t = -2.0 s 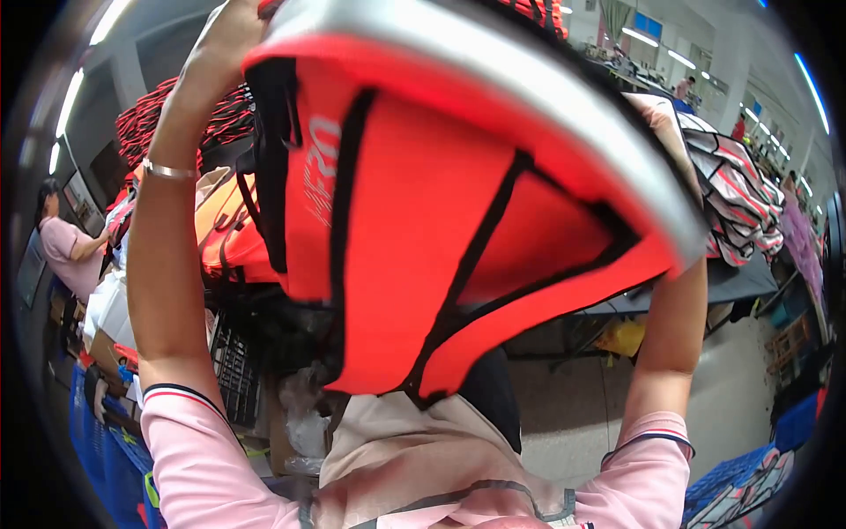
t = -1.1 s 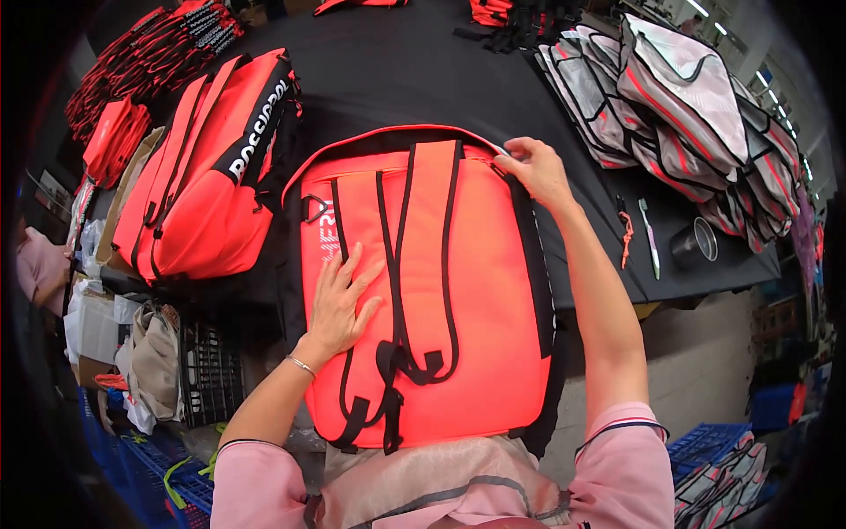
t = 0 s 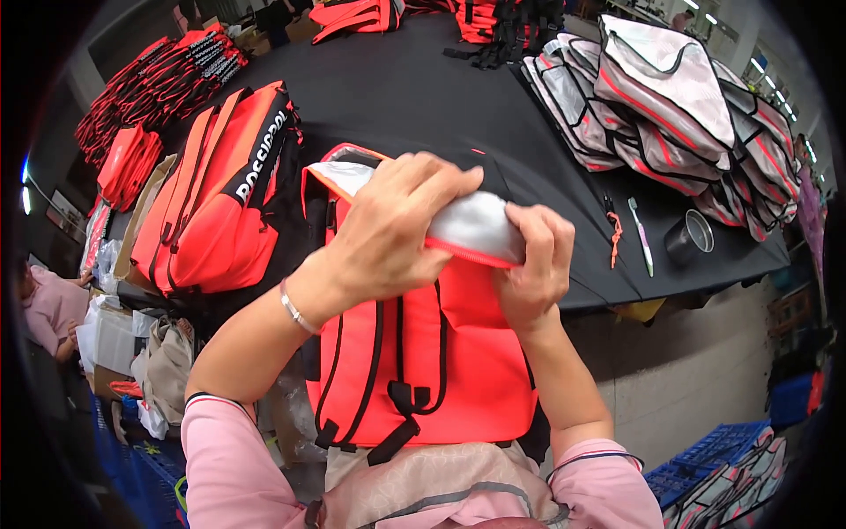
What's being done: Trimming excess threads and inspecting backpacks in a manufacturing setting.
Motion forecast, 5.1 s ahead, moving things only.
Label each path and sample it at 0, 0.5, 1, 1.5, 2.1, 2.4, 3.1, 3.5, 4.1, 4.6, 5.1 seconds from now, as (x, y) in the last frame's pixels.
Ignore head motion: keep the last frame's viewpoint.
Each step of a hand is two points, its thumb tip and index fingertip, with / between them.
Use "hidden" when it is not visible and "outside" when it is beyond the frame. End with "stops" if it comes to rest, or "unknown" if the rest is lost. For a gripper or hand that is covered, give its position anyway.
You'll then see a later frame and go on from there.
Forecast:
neon orange and black HERO backpack: (423, 317) (388, 325) (393, 336) (419, 345) (432, 337) (436, 340) (426, 317) (408, 292) (364, 307) (322, 351) (349, 343)
left hand: (437, 235)/(471, 177) (400, 448)/(411, 426) (398, 396)/(370, 386) (411, 323)/(428, 308) (427, 342)/(439, 288) (428, 327)/(440, 289) (332, 208)/(350, 170) (314, 168)/(312, 155) (304, 193)/(287, 170) (302, 296)/(280, 311) (306, 219)/(354, 216)
right hand: (491, 231)/(513, 207) (456, 429)/(445, 412) (426, 420)/(441, 420) (427, 273)/(441, 273) (425, 236)/(435, 237) (429, 226)/(440, 228) (503, 186)/(484, 188) (596, 133)/(569, 145) (329, 171)/(316, 144) (347, 278)/(347, 258) (322, 209)/(340, 240)

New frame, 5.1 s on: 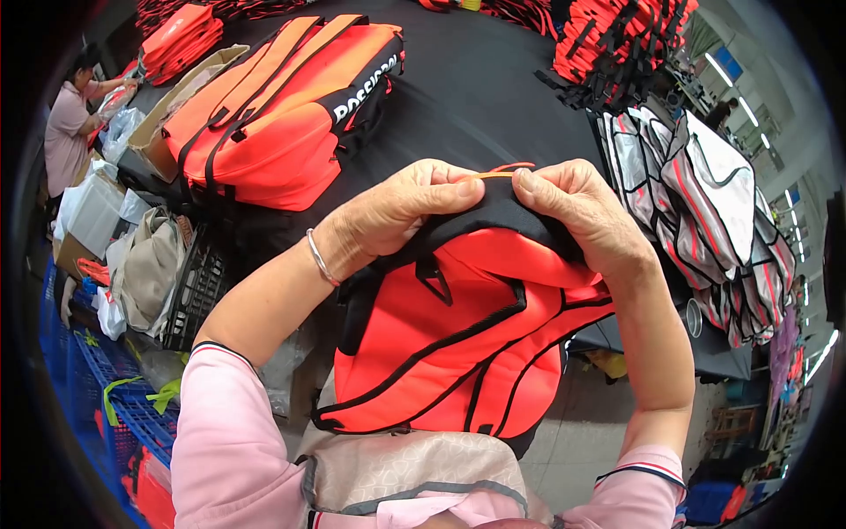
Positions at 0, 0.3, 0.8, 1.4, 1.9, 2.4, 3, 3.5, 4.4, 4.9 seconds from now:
neon orange and black HERO backpack: (469, 311) (457, 322) (481, 305) (483, 281) (466, 290) (476, 275) (463, 285) (475, 296) (465, 309) (463, 308)
black thread snips with orange cord: (636, 282) (636, 282) (636, 282) (636, 282) (636, 282) (636, 282) (636, 282) (615, 272) (569, 252) (587, 255)
left hand: (479, 179)/(512, 196) (477, 191)/(505, 205) (485, 236)/(494, 166) (417, 116)/(398, 135) (420, 180)/(434, 154) (448, 141)/(459, 118) (470, 125)/(471, 107) (521, 238)/(524, 202) (522, 278)/(531, 250) (519, 279)/(527, 257)
right hand: (514, 181)/(497, 212) (505, 179)/(517, 205) (527, 164)/(515, 151) (589, 202)/(591, 192) (551, 198)/(555, 184) (538, 189)/(532, 175) (520, 161)/(530, 161) (621, 236)/(624, 233) (554, 256)/(567, 250) (579, 256)/(587, 257)

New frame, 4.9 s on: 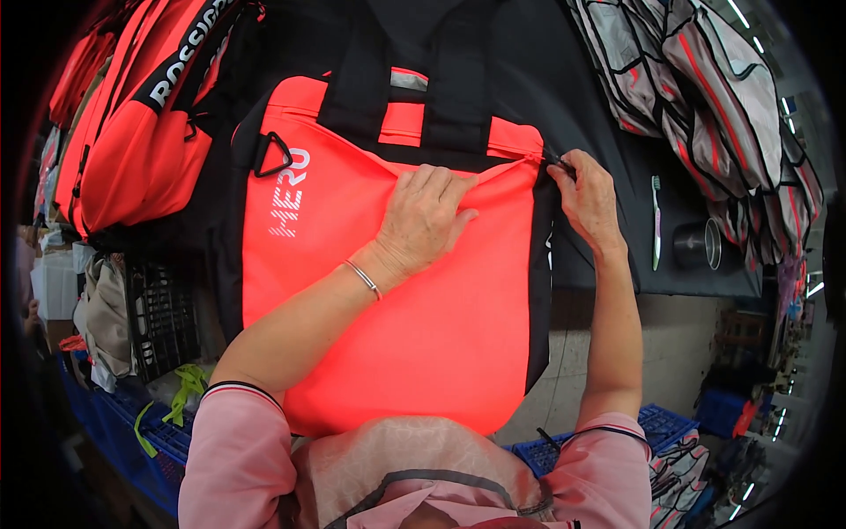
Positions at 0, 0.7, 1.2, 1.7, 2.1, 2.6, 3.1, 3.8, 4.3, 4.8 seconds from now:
neon orange and black HERO backpack: (397, 264) (398, 266) (400, 265) (398, 265) (399, 267) (400, 263) (399, 261) (400, 247) (393, 255) (394, 255)
black thread snips with orange cord: (563, 165) (566, 122) (563, 134) (570, 136) (577, 142) (558, 145) (518, 141) (572, 87) (554, 101) (540, 105)
left hand: (467, 212)/(472, 180) (473, 160)/(470, 152) (462, 151)/(457, 147) (468, 168)/(461, 142) (467, 166)/(466, 145) (450, 146)/(445, 145) (453, 146)/(449, 145) (523, 308)/(504, 295) (414, 170)/(401, 171) (437, 138)/(433, 133)
right hand: (554, 167)/(564, 166) (502, 131)/(534, 130) (508, 133)/(534, 113) (523, 123)/(533, 113) (521, 126)/(528, 115) (511, 142)/(524, 124) (497, 149)/(508, 133) (512, 66)/(511, 88) (507, 88)/(500, 109) (491, 93)/(489, 111)

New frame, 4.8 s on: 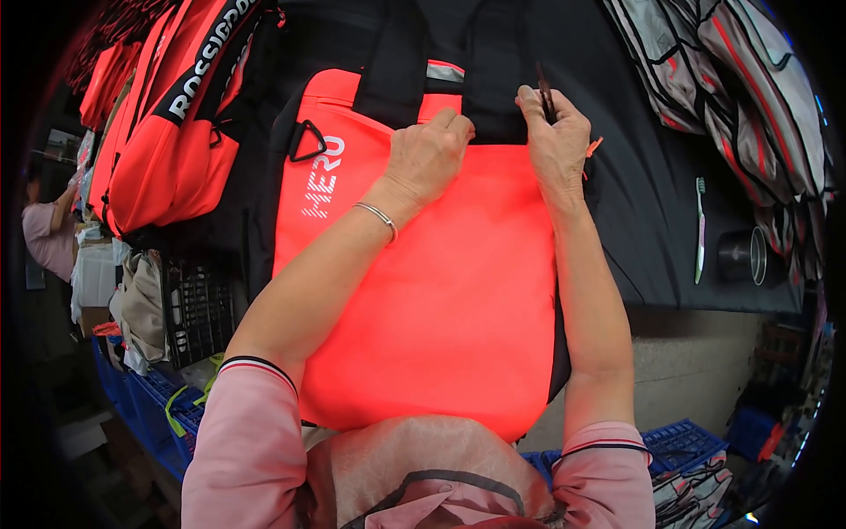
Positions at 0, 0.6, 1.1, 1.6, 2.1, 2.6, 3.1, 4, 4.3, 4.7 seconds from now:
neon orange and black HERO backpack: (423, 258) (423, 260) (419, 258) (419, 262) (406, 261) (401, 274) (416, 277) stops
black thread snips with orange cord: (546, 98) (491, 135) (482, 140) (551, 119) (472, 147) (429, 231) (421, 233) (424, 230) (431, 221) (442, 163)
left hand: (468, 137)/(464, 131) (451, 135)/(443, 134) (449, 132)/(443, 132) (457, 185)/(461, 169) (327, 136)/(350, 130) (350, 137)/(345, 148) (418, 137)/(400, 123) (396, 149)/(394, 145) (403, 150)/(409, 130) (410, 144)/(407, 139)
right hand: (521, 87)/(520, 107) (487, 143)/(509, 134) (481, 148)/(499, 140) (531, 112)/(546, 116) (487, 144)/(472, 123) (426, 217)/(451, 216) (422, 217)/(448, 217) (431, 216)/(439, 204) (451, 217)/(436, 185) (432, 184)/(437, 144)

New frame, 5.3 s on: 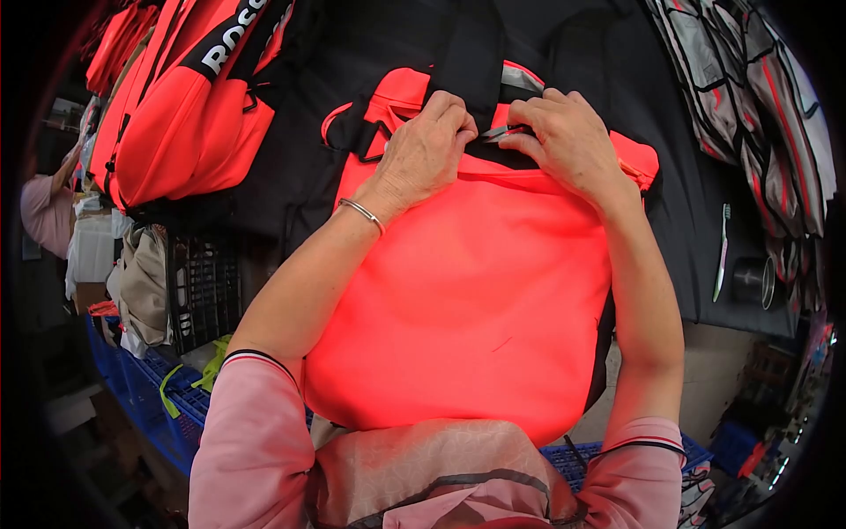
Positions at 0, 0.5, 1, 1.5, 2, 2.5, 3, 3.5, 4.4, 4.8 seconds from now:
neon orange and black HERO backpack: (469, 271) (467, 271) (462, 261) (460, 262) (460, 261) (459, 263) (463, 261) (460, 257) stops
black thread snips with orange cord: (505, 132) (504, 132) (509, 126) (504, 129) (503, 129) (502, 127) (506, 128) (453, 108) (496, 67) (489, 70)
left hand: (466, 134)/(464, 130) (464, 139)/(463, 135) (431, 119)/(433, 112) (415, 122)/(410, 118) (407, 110)/(399, 109) (424, 122)/(428, 114) (413, 121)/(416, 116) (410, 113)/(411, 106) (417, 104)/(418, 93) (424, 117)/(420, 113)
right hand: (506, 139)/(524, 126) (504, 139)/(519, 123) (508, 143)/(526, 120) (504, 141)/(521, 120) (502, 142)/(522, 124) (500, 139)/(519, 121) (502, 138)/(522, 121) (454, 119)/(474, 101) (486, 67)/(497, 70) (481, 72)/(494, 75)

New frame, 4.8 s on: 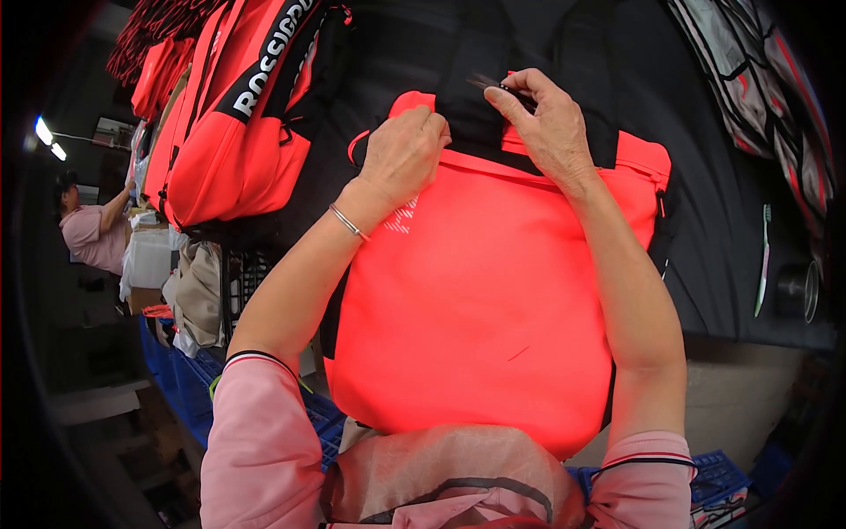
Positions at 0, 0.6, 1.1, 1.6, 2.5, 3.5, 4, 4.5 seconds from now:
neon orange and black HERO backpack: (482, 271) (482, 271) (480, 273) (462, 280) (426, 294) (422, 318) (430, 318) (430, 316)
black thread snips with orange cord: (500, 89) (463, 136) (490, 104) (512, 113) (363, 177) (382, 105) (390, 186) (391, 177)
left hand: (447, 140)/(442, 136) (435, 139)/(432, 134) (415, 195)/(412, 201) (368, 212)/(357, 196) (371, 227)/(366, 207) (389, 229)/(347, 231) (393, 224)/(365, 220) (395, 228)/(370, 217)
right hand: (490, 92)/(508, 92) (464, 146)/(480, 128) (481, 116)/(503, 107) (491, 110)/(510, 115) (384, 159)/(364, 159) (375, 134)/(389, 108) (397, 194)/(393, 167) (402, 190)/(397, 163)

